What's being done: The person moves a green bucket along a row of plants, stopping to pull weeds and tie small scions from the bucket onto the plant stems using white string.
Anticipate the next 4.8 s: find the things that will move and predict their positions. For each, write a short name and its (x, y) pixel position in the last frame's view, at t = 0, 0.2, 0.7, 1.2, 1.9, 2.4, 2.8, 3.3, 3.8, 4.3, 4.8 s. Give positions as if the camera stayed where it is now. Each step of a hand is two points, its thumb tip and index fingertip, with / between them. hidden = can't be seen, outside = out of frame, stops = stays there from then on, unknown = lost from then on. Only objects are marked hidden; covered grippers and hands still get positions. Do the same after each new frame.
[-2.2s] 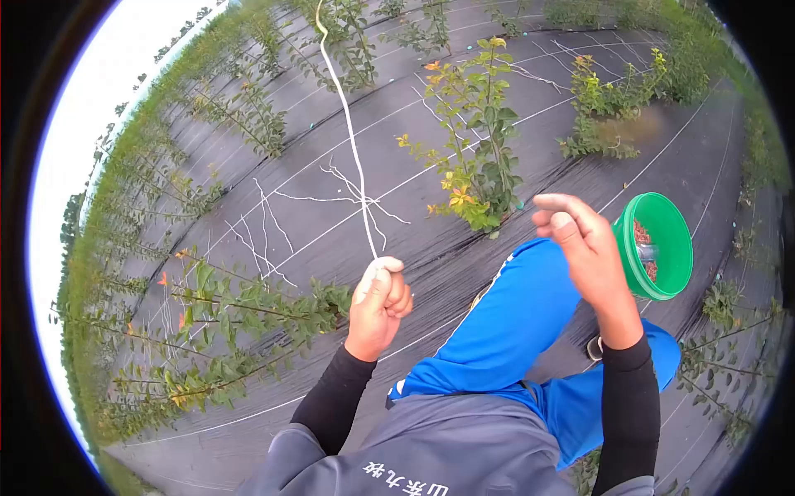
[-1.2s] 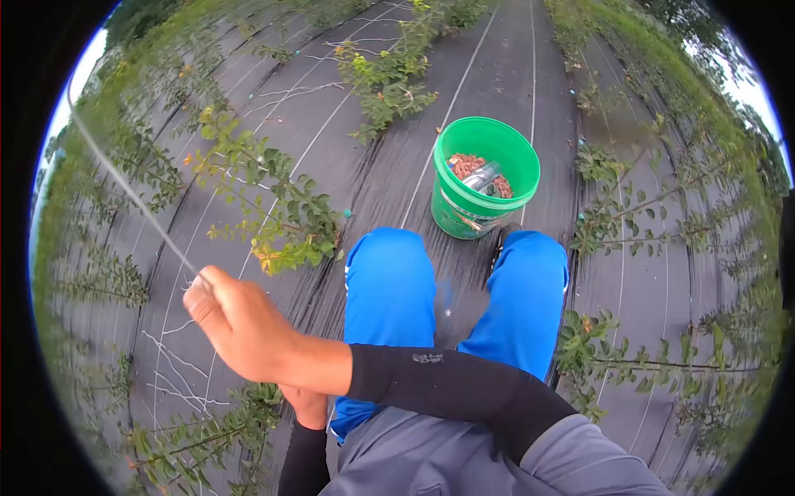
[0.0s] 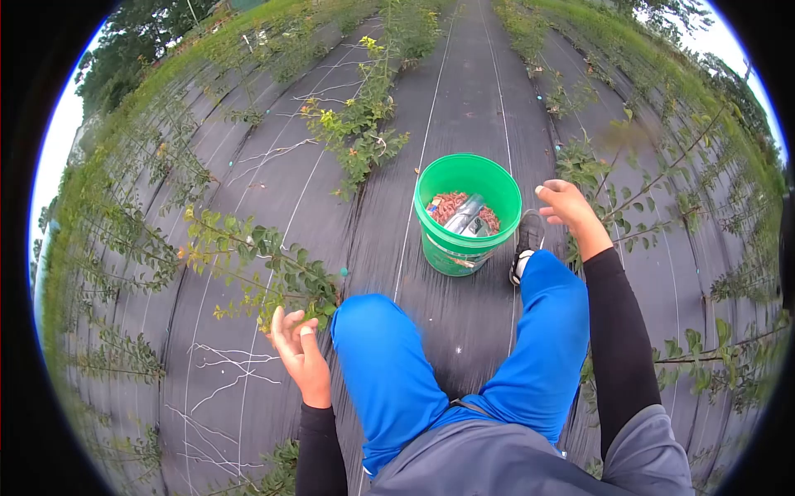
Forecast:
green plastic bucket: (466, 215) (466, 207) (469, 197) (471, 122) (470, 122) (468, 108) (470, 116) (471, 121) (464, 130) (458, 135) (454, 137)
left hand: (304, 331)/(280, 309) (346, 254)/(330, 229) (432, 137)/(421, 133) (473, 104)/(468, 102) (461, 101)/(458, 98) (461, 99)/(457, 95) (464, 106)/(461, 101) (466, 106)/(463, 101) (463, 110)/(462, 106) stops
right hand: (538, 189)/(545, 188) (511, 207)/(526, 210) (514, 191)/(511, 189) (497, 119)/(498, 122) (499, 119)/(502, 128) (503, 113)/(509, 113) (545, 120)/(549, 121) (544, 217)/(539, 224) (595, 213)/(597, 217) (616, 236)/(613, 237) (608, 232)/(605, 232)

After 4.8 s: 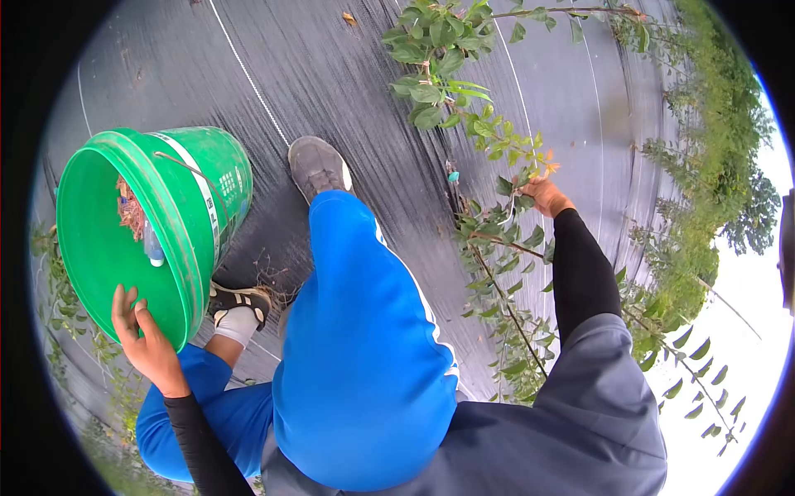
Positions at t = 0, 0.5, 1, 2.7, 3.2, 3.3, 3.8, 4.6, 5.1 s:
right hand: (520, 187)/(514, 179) (527, 152)/(526, 151) (505, 189)/(507, 179) (517, 219)/(522, 218) (513, 225)/(522, 225) (512, 220)/(523, 222) (510, 219)/(520, 229) (515, 225)/(520, 225) (515, 230)/(527, 235)

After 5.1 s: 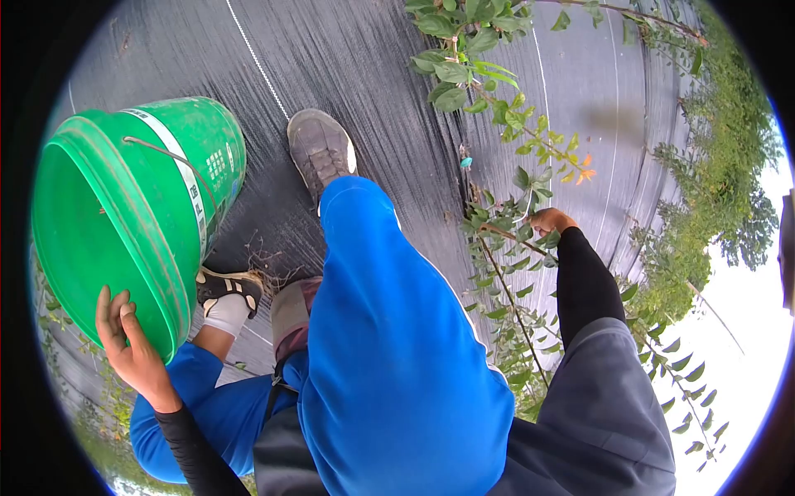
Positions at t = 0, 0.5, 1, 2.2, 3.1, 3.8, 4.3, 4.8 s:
green plastic bucket: (137, 212) (126, 222) (127, 226) (137, 211) (116, 259) (124, 275) (138, 235) (143, 233)
left hand: (121, 311)/(106, 288) (120, 315)/(102, 292) (120, 314)/(103, 292) (121, 313)/(106, 289) (123, 319)/(103, 296) (132, 322)/(114, 295) stops
right hand: (524, 224)/(536, 230) (560, 198)/(557, 206) (490, 184)/(492, 192) (501, 199)/(498, 191) (440, 153)/(431, 150) (448, 241)/(447, 233) (464, 234)/(466, 231) (471, 233)/(470, 236)

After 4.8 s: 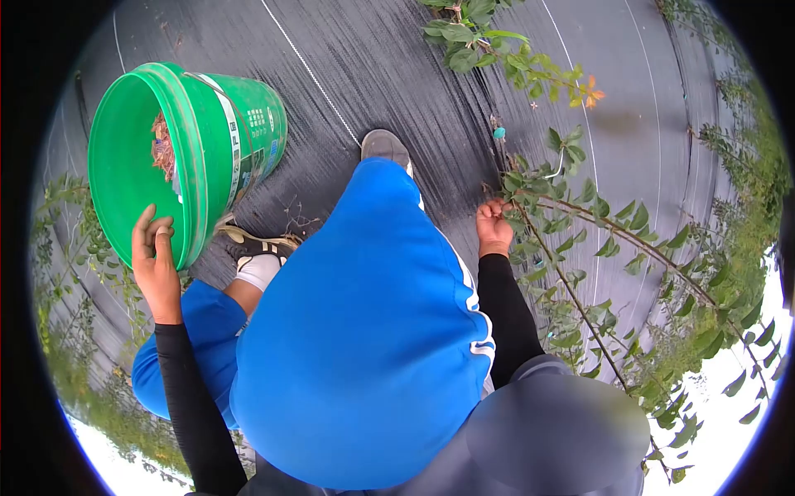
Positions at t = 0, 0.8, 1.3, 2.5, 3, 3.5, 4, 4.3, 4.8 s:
handful of small pink clips: hidden hidden hidden hidden hidden hidden (455, 184) (461, 212) hidden
left hand: (159, 229)/(153, 207) (157, 230)/(151, 207) (158, 227)/(152, 206) (159, 230)/(154, 210) (159, 227)/(156, 208) (157, 236)/(157, 219) (153, 241)/(151, 228) (157, 232)/(158, 215) (160, 232)/(159, 212)
right hand: (509, 205)/(508, 207) (495, 210)/(490, 212) (507, 211)/(505, 211) (503, 206)/(501, 205) (501, 211)/(499, 212) (474, 210)/(467, 209) (456, 184)/(447, 175) (466, 191)/(457, 199) (529, 228)/(522, 229)

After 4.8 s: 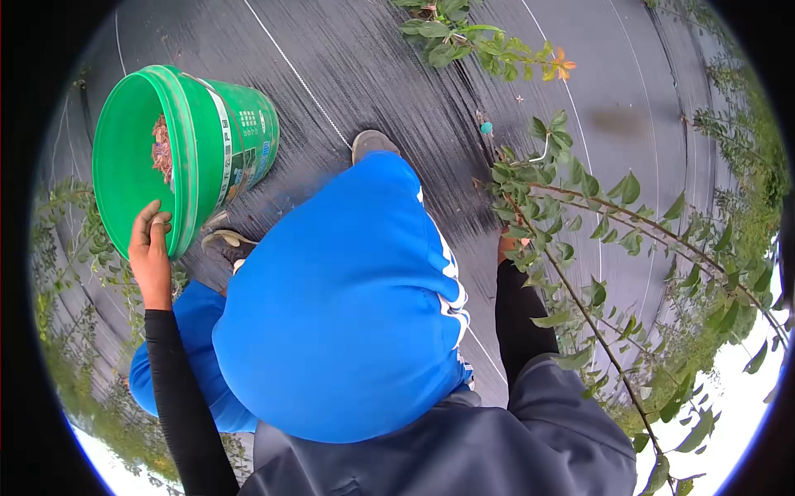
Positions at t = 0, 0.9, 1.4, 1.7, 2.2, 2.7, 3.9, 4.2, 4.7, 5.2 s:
green plastic bucket: (181, 151) (185, 157) (172, 154) (148, 186) (127, 207) (127, 207) (123, 215) (115, 226) (115, 219) (116, 210)
handful of small pink clips: hidden hidden hidden hidden (446, 376) (231, 380) hidden hidden hidden hidden
left hand: (155, 220)/(155, 203) (155, 217)/(156, 201) (153, 218)/(150, 201) (117, 253)/(113, 222) (116, 452)/(101, 406) (179, 351)/(196, 333) (195, 440)/(192, 426) (283, 376)/(282, 371) (171, 313)/(170, 306) (166, 288)/(162, 283)
right hand: (524, 224)/(517, 225) (525, 221)/(518, 226) (476, 248)/(477, 257) (457, 260)/(450, 265) (434, 392)/(430, 354) (233, 389)/(220, 365) (114, 197)/(125, 148) (139, 215)/(136, 192) (134, 210)/(135, 194) (137, 205)/(138, 190)

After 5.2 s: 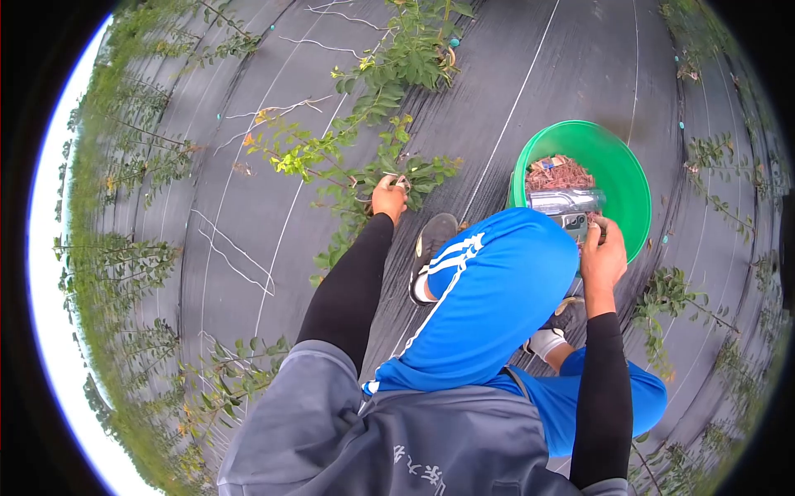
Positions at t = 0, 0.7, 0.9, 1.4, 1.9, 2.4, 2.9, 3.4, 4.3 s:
left hand: (403, 188)/(395, 175) (391, 199)/(384, 188) (397, 205)/(393, 201) (388, 188)/(394, 188) (401, 183)/(402, 180) (398, 183)/(403, 180) (401, 185)/(403, 179) (382, 204)/(387, 200) (396, 187)/(397, 192)

